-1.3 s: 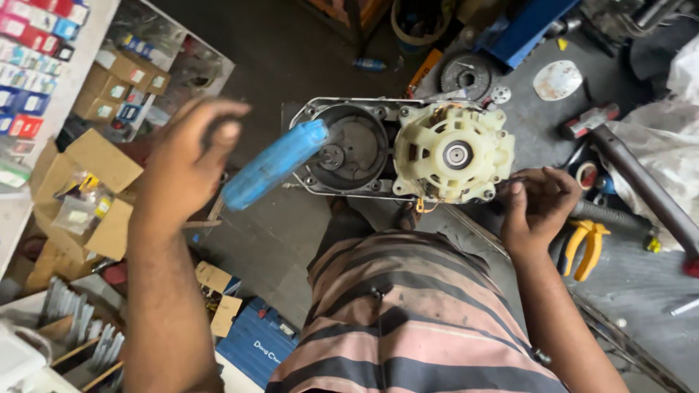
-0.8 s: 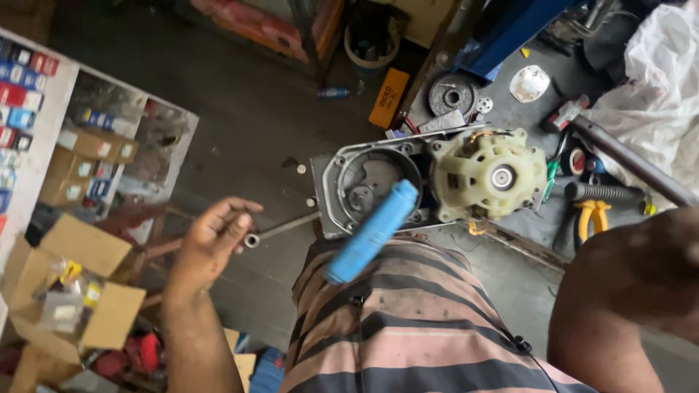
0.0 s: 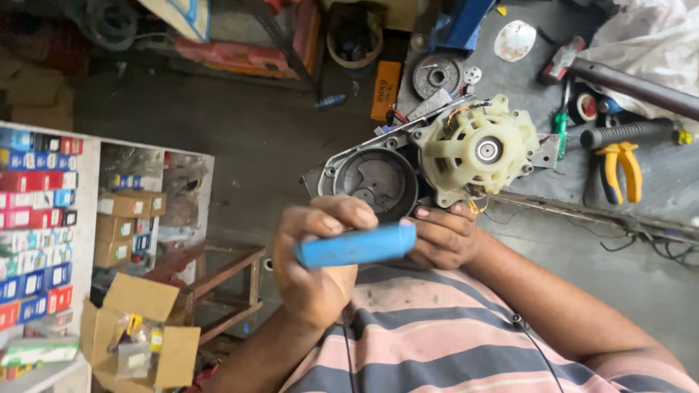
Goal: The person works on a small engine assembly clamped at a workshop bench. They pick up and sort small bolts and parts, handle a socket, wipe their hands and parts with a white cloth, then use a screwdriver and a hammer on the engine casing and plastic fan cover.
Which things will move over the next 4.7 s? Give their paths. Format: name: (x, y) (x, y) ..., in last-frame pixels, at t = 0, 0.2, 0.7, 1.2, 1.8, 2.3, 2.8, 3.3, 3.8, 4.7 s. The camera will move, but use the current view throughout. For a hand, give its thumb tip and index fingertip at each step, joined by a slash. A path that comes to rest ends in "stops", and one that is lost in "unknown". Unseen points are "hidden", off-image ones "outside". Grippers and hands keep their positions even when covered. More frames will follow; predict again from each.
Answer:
blue-handled T socket wrench: (355, 246) (339, 240) (340, 236) (350, 243) (355, 235) (371, 246) (386, 253) (356, 232) (362, 263) (342, 260)
left hand: (318, 253)/(338, 212) (314, 192)/(341, 175) (316, 200)/(324, 172) (278, 213)/(307, 163) (329, 227)/(305, 159) (330, 252)/(284, 165) (352, 261)/(313, 172) (330, 275)/(345, 181) (307, 232)/(352, 202) (326, 260)/(364, 222)

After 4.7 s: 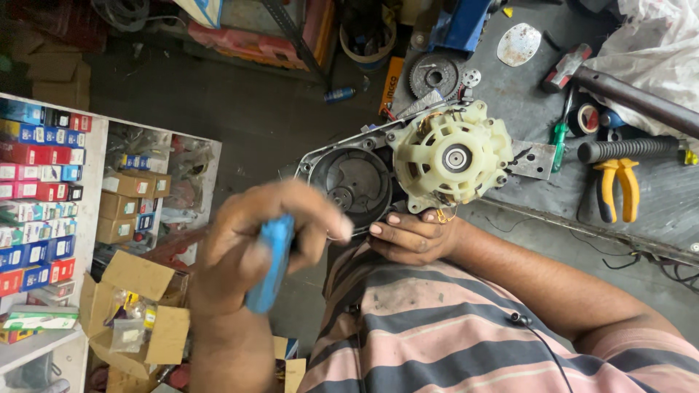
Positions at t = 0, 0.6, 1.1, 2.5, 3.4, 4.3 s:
blue-handled T socket wrench: (271, 262) (309, 232) (290, 205) (289, 220) (317, 250) (325, 248)
left hand: (264, 260)/(313, 224) (330, 233)/(329, 226) (169, 285)/(269, 269) (254, 316)/(259, 301) (337, 243)/(310, 231) (353, 240)/(324, 222)
right hand: (382, 231)/(373, 238) (385, 232)/(375, 241) (379, 233)/(370, 239) (385, 243)/(373, 246) (381, 242)/(367, 250) (375, 252)/(366, 259)

